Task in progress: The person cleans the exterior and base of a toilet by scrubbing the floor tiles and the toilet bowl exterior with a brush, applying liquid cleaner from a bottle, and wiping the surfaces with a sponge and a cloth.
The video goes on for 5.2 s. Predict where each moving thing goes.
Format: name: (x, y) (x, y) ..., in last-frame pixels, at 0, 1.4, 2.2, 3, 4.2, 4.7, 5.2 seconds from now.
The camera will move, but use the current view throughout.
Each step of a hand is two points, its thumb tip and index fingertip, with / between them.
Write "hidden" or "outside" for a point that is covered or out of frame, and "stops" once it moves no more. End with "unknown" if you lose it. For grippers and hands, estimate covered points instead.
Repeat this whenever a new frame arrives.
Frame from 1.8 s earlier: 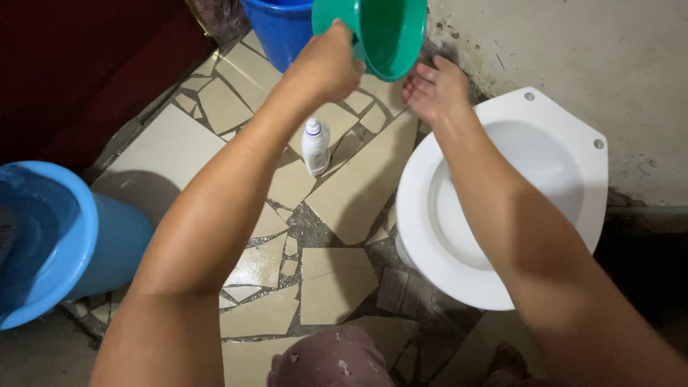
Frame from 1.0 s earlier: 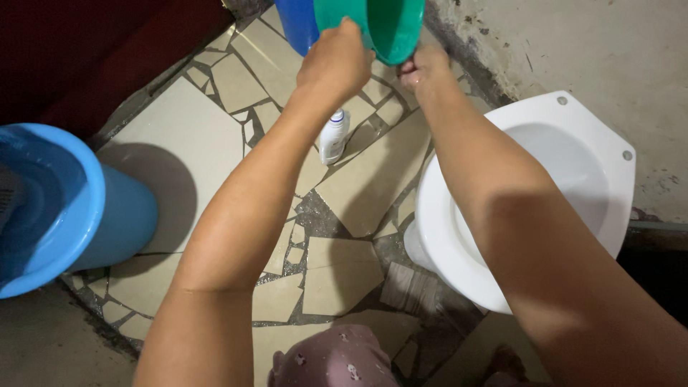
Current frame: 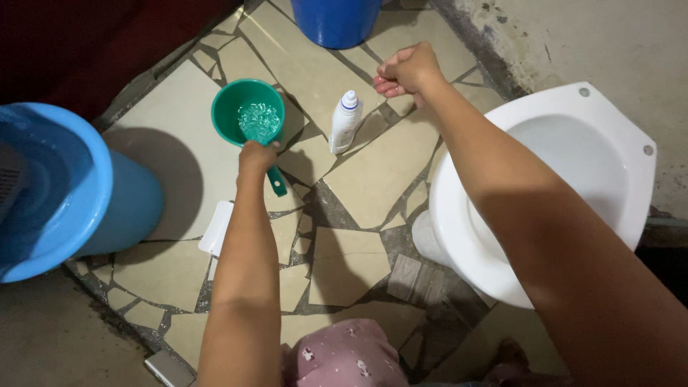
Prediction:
green plastic water dipper: (249, 116) (255, 130) stops
long-handled pale green toilet brush: hidden outside (410, 109) (388, 231) (385, 236) (411, 210) (394, 222)
left hand: (274, 136)/(264, 145) (614, 168)/(632, 153) (400, 128)/(397, 121) (381, 242)/(386, 230) (380, 248)/(383, 234) (412, 219)/(412, 204) (391, 233)/(400, 222)
right hand: (383, 66)/(382, 72) (666, 242)/(666, 246) (410, 92)/(409, 85) (387, 190)/(388, 160) (363, 285)/(359, 283) (365, 287)/(360, 285) (374, 305)/(370, 302)

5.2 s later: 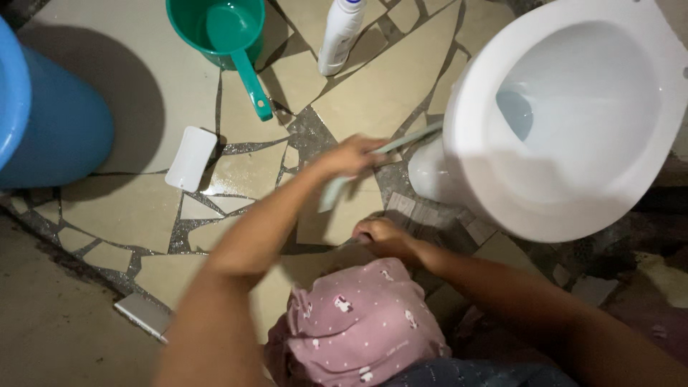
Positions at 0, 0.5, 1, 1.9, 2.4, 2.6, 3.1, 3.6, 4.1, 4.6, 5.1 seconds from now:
long-handled pale green toilet brush: (387, 148) (349, 164) (345, 167) (380, 150) (338, 185) (350, 183) (330, 189) (318, 168) (380, 146) (432, 64) (441, 53)
left hand: (384, 161)/(393, 148) (329, 182)/(342, 171) (324, 187)/(334, 169) (378, 164)/(385, 141) (320, 205)/(333, 182) (333, 203)/(346, 178) (308, 204)/(332, 191) (304, 188)/(323, 168) (371, 154)/(381, 148) (432, 72)/(438, 59) (438, 59)/(445, 44)
right hand: (362, 238)/(358, 236) (369, 240)/(365, 237) (365, 241)/(359, 238) (352, 235)/(348, 234) (369, 198)/(353, 191) (360, 185)/(348, 184) (352, 177)/(340, 173) (347, 182)/(340, 177) (411, 180)/(399, 169) (476, 156)/(465, 148) (463, 137)/(452, 131)

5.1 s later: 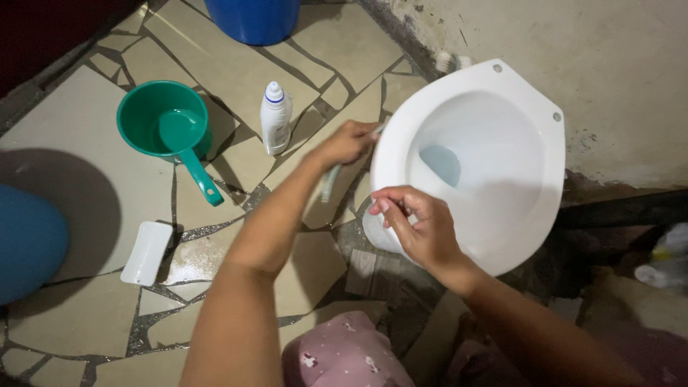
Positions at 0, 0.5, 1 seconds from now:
long-handled pale green toilet brush: (376, 131) (304, 205) (324, 256)
left hand: (374, 135)/(379, 124) (287, 227)/(294, 210) (327, 264)/(318, 271)
right hand: (383, 202)/(376, 197) (414, 164)/(406, 160) (325, 221)/(315, 240)

